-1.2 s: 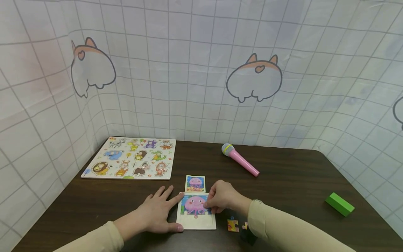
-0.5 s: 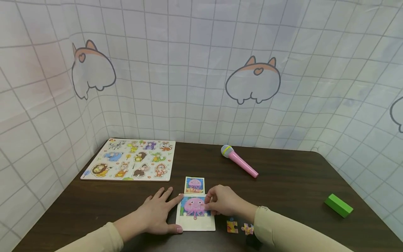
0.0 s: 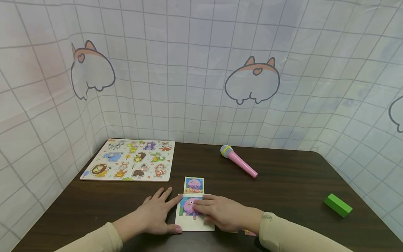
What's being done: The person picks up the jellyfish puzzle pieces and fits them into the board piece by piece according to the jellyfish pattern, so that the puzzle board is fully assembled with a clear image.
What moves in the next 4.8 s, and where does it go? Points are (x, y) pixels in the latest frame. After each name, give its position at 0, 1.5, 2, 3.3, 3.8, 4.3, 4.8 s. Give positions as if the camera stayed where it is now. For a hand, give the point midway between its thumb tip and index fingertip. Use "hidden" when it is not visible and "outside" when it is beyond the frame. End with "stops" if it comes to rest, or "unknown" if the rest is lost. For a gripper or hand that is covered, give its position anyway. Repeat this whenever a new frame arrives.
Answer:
yellow jigsaw corner piece: (232, 227) (232, 227) (231, 226) (226, 226) (220, 216) (195, 215) (184, 220)
right hand: (198, 209) (228, 199) (229, 219) (227, 220) (221, 210) (196, 209) (186, 215)

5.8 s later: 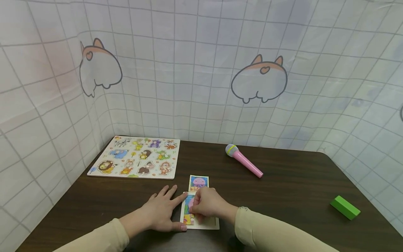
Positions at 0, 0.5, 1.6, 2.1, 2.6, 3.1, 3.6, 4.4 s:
pink and orange jigsaw edge piece: (255, 230) (255, 230) (255, 230) (255, 230) (256, 230) (253, 229) (248, 225) (208, 219)
right hand: (192, 208) (193, 211) (218, 202) (255, 210) (253, 225) (250, 223) (247, 217) (210, 209)

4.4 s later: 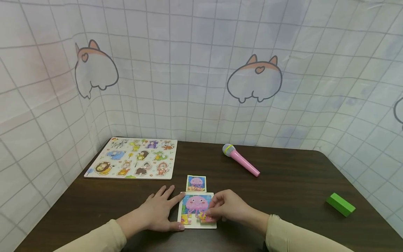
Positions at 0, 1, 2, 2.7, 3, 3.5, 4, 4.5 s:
pink and orange jigsaw edge piece: (205, 218) (195, 219) stops
right hand: (207, 209) (198, 213) (198, 214) (197, 212) (199, 212) (200, 212) (199, 211) (201, 201)

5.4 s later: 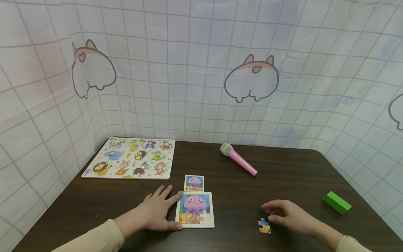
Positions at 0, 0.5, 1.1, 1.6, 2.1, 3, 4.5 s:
blue, pink and yellow jigsaw corner piece: (264, 226) (264, 226) (262, 224) (258, 220) (241, 213) (207, 218) (204, 219)
right hand: (261, 210) (261, 219) (257, 220) (252, 216) (238, 210) (207, 209) (205, 211)

